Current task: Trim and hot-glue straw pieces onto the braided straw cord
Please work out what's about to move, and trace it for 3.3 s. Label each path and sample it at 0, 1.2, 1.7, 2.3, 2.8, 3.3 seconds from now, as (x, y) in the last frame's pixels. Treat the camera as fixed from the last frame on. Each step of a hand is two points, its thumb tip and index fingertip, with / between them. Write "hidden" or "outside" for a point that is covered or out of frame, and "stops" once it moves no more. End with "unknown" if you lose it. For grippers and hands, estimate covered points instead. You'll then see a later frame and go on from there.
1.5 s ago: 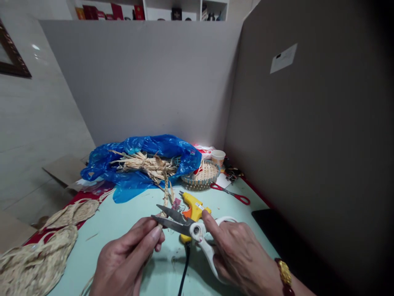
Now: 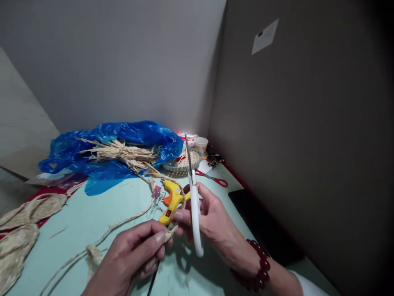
white-handled scissors: (193, 191) (202, 183) (178, 211) (176, 214) (176, 211) (176, 216)
braided straw cord: (172, 232) hidden (134, 207) (128, 213) (129, 211) (138, 213)
right hand: (172, 214)/(184, 198) (187, 200)/(189, 185) (208, 221)/(176, 193) (208, 224)/(176, 199) (195, 222)/(172, 204) (196, 225)/(173, 201)

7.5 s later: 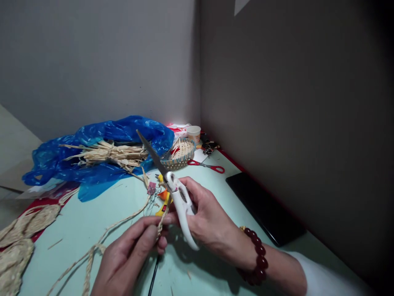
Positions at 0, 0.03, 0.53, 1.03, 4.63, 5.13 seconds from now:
white-handled scissors: (172, 183) (172, 183) (162, 199) (175, 197) (148, 239) (149, 242)
braided straw cord: (161, 225) (159, 229) (151, 249) (150, 226) (79, 256) (76, 258)
left hand: (158, 222)/(163, 215) (158, 222)/(163, 215) (161, 225)/(155, 219) (153, 220)/(151, 218) (81, 250)/(92, 239) (69, 254)/(82, 248)
right hand: (158, 220)/(170, 200) (159, 219)/(170, 200) (160, 238)/(163, 207) (156, 231)/(168, 198) (137, 276)/(152, 250) (151, 270)/(160, 256)

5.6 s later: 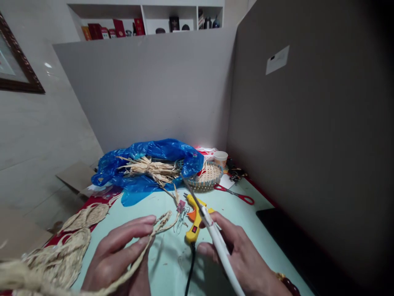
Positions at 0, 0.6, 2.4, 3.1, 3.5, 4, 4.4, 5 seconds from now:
braided straw cord: (150, 241) (164, 230) (192, 242) (190, 240) (161, 233) (160, 231) (160, 223) (159, 222)
left hand: (141, 244)/(149, 241) (169, 225)/(162, 223) (194, 239)/(189, 260) (192, 235)/(191, 235) (166, 220)/(163, 226) (166, 224)/(163, 219) (161, 221)/(159, 216) (163, 223)/(159, 217)
right hand: (195, 248)/(202, 241) (193, 253)/(199, 235) (189, 262)/(199, 229) (197, 240)/(197, 224) (239, 240)/(205, 211) (240, 237)/(206, 208) (239, 234)/(206, 209) (238, 231)/(209, 206)

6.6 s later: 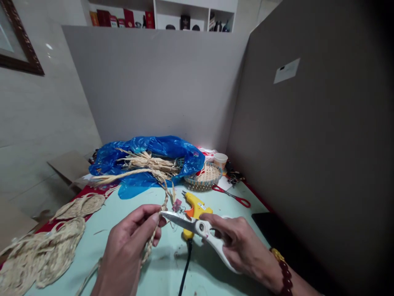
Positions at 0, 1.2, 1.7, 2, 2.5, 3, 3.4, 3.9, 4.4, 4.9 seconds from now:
white-handled scissors: (203, 229) (188, 244) (197, 233) (202, 226) (211, 214) (232, 205) (213, 221) (206, 231) (205, 235) (209, 223)
braided straw cord: (160, 216) (154, 218) (155, 214) (155, 217) (170, 213) (206, 249) (202, 240) (189, 233) (179, 236) (183, 241)
left hand: (164, 211)/(161, 209) (161, 206)/(160, 201) (161, 206)/(159, 201) (162, 206)/(159, 200) (172, 212)/(174, 221) (206, 247)/(202, 260) (204, 239)/(197, 231) (194, 233)/(193, 232) (180, 219)/(176, 212) (186, 228)/(183, 214)
right hand: (213, 237)/(201, 229) (189, 292)/(175, 276) unknown

